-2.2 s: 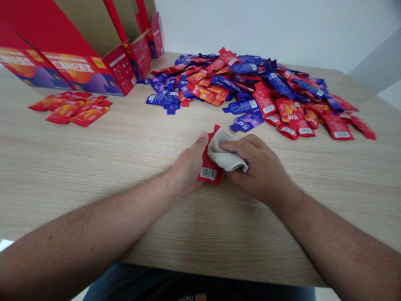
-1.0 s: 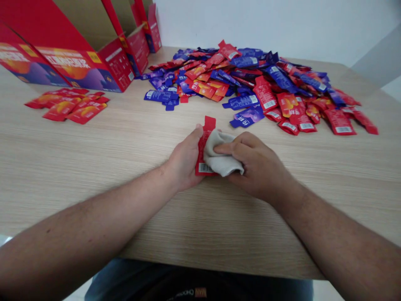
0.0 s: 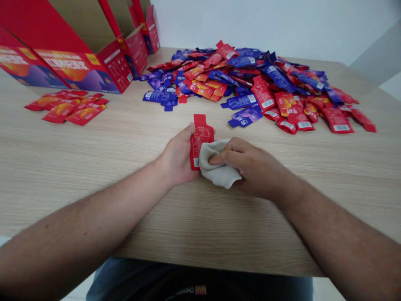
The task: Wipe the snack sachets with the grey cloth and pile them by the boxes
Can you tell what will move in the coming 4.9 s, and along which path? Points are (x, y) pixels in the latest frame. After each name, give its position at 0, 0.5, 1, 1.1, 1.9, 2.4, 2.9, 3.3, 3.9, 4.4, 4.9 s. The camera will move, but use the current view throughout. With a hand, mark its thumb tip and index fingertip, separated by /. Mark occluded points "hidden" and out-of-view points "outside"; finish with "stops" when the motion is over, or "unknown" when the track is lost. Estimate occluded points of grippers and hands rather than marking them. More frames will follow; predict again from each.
grey cloth: (217, 165) (217, 158) (223, 147) (222, 148) (221, 148) (218, 155) (223, 145) (221, 149) (227, 141) (223, 146) (226, 143)
red snack sachet: (200, 145) (204, 153) (207, 154) (207, 155) (207, 158) (206, 161) (207, 158) (207, 160) (208, 158) (207, 165) (208, 166)
left hand: (198, 123)/(212, 131) (203, 126)/(225, 130) (202, 127)/(228, 131) (203, 127)/(230, 133) (203, 130)/(227, 138) (204, 131)/(228, 138) (203, 130)/(228, 139) (203, 130)/(228, 139) (203, 131)/(227, 143) (204, 130)/(225, 147) (204, 129)/(226, 152)
right hand: (222, 174)/(210, 160) (221, 166)/(212, 152) (221, 165)/(212, 149) (221, 164)/(212, 149) (223, 160)/(216, 146) (221, 166)/(211, 149) (223, 161)/(215, 145) (223, 161)/(215, 145) (225, 157)/(218, 141) (226, 157)/(217, 141) (228, 154)/(220, 138)

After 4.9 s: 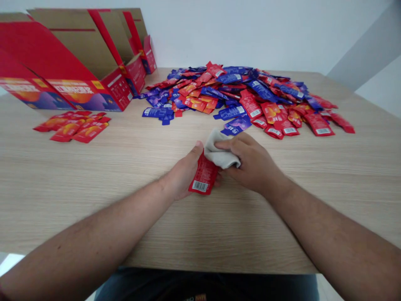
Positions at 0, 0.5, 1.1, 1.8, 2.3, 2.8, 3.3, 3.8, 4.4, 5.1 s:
grey cloth: (219, 151) (223, 146) (222, 147) (224, 146) (220, 149) (219, 155) (223, 148) (217, 157) (216, 159) (215, 160)
left hand: (199, 140)/(220, 160) (198, 141)/(221, 160) (198, 142)/(221, 161) (198, 141)/(221, 161) (197, 141)/(220, 161) (198, 139)/(221, 159) (198, 139)/(221, 160) (199, 140)/(222, 157) (199, 140)/(222, 154) (198, 140)/(222, 148)
right hand: (222, 161)/(214, 147) (223, 160)/(215, 146) (224, 159)/(216, 145) (224, 159)/(216, 146) (223, 160)/(215, 147) (222, 162)/(214, 148) (223, 161)/(215, 147) (221, 165)/(213, 150) (220, 166)/(212, 151) (219, 172)/(208, 156)

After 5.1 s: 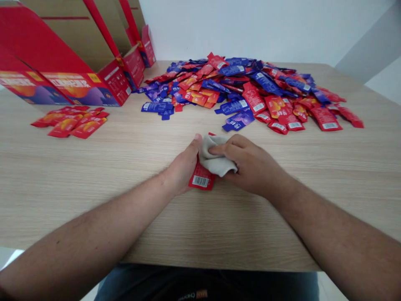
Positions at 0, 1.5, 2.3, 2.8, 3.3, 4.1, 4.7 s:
grey cloth: (216, 156) (226, 143) (234, 139) (222, 145) (212, 163) (217, 155) (216, 155)
red snack sachet: (202, 172) (198, 160) (215, 162) (206, 164) (200, 174) (204, 172) (204, 174)
left hand: (198, 135)/(224, 144) (193, 137)/(213, 143) (207, 150)/(210, 146) (203, 143)/(217, 142) (199, 144)/(216, 146) (196, 141)/(218, 147) (197, 139)/(218, 147)
right hand: (220, 169)/(208, 152) (227, 153)/(220, 140) (234, 147)/(229, 133) (222, 158)/(216, 142) (217, 173)/(205, 156) (220, 167)/(210, 151) (220, 165)/(211, 148)

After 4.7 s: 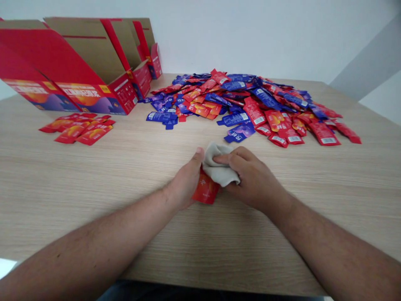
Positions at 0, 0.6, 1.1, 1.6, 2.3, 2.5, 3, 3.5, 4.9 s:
grey cloth: (219, 166) (217, 171) (215, 171) (214, 179) (214, 180) (216, 178) (221, 167) stops
red snack sachet: (206, 185) (204, 188) (203, 185) (200, 165) (199, 163) (199, 168) (198, 162) (200, 166) (206, 190)
left hand: (200, 150)/(221, 158) (198, 149)/(222, 157) (200, 148)/(223, 153) (196, 146)/(216, 149) (198, 147)/(215, 148) (201, 148)/(216, 150) (194, 141)/(210, 140) (199, 146)/(216, 146) (205, 150)/(226, 161)
right hand: (222, 176)/(214, 159) (221, 178)/(213, 161) (216, 186)/(207, 169) (215, 196)/(204, 180) (216, 195)/(204, 181) (219, 188)/(209, 174) (220, 184)/(212, 171) (219, 181)/(211, 168) (223, 175)/(216, 160)

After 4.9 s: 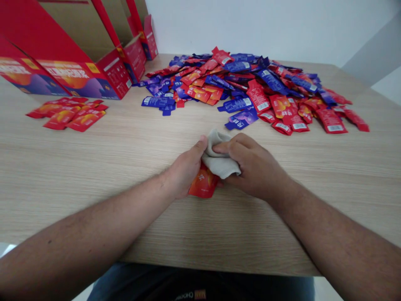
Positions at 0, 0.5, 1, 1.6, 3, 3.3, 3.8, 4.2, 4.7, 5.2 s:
grey cloth: (219, 156) (223, 146) (220, 153) (207, 177) (208, 175) (221, 155) (235, 144) (238, 144) (216, 155) (212, 166)
red snack sachet: (204, 177) (204, 170) (203, 173) (200, 152) (200, 151) (201, 169) (196, 162) (209, 164) (200, 163) (200, 162)
left hand: (204, 137)/(226, 148) (202, 135)/(227, 148) (201, 136)/(226, 145) (194, 128)/(215, 139) (193, 127)/(217, 141) (199, 132)/(224, 147) (193, 135)/(211, 136) (215, 144)/(216, 139) (205, 138)/(209, 140) (199, 133)/(216, 143)
right hand: (222, 163)/(215, 146) (222, 163)/(215, 147) (220, 168)/(212, 152) (212, 190)/(198, 179) (211, 188)/(199, 174) (223, 168)/(213, 152) (229, 147)/(226, 139) (230, 146)/(227, 137) (216, 170)/(207, 155) (213, 176)/(204, 160)

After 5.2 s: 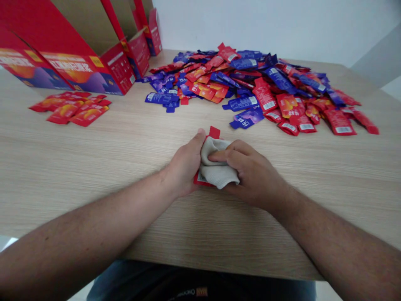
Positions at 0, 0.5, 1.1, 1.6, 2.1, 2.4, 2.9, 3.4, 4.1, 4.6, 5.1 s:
grey cloth: (217, 165) (237, 143) (216, 170) (222, 155) (220, 153) (211, 161) (208, 162) (208, 163) (244, 149) (251, 138) (248, 138)
red snack sachet: (204, 161) (216, 170) (202, 148) (98, 96) (96, 100) stops
red snack sachet: (203, 90) (203, 90) (203, 90) (203, 90) (203, 90) (203, 90) (203, 90) (205, 113) (208, 155) (201, 165) (210, 159)
left hand: (204, 131)/(221, 142) (211, 139)/(229, 157) (190, 126)/(211, 135) (114, 97)/(109, 99) (121, 95)/(115, 81) (195, 123)/(197, 116) (202, 102)/(200, 92) unknown
right hand: (217, 175)/(209, 159) (232, 156)/(224, 140) (222, 180)/(205, 168) (225, 164)/(214, 150) (225, 165)/(213, 149) (218, 173)/(205, 159) (213, 175)/(201, 160) (213, 176)/(201, 161) (242, 147)/(238, 136) (245, 136)/(244, 128) (240, 135)/(240, 128)

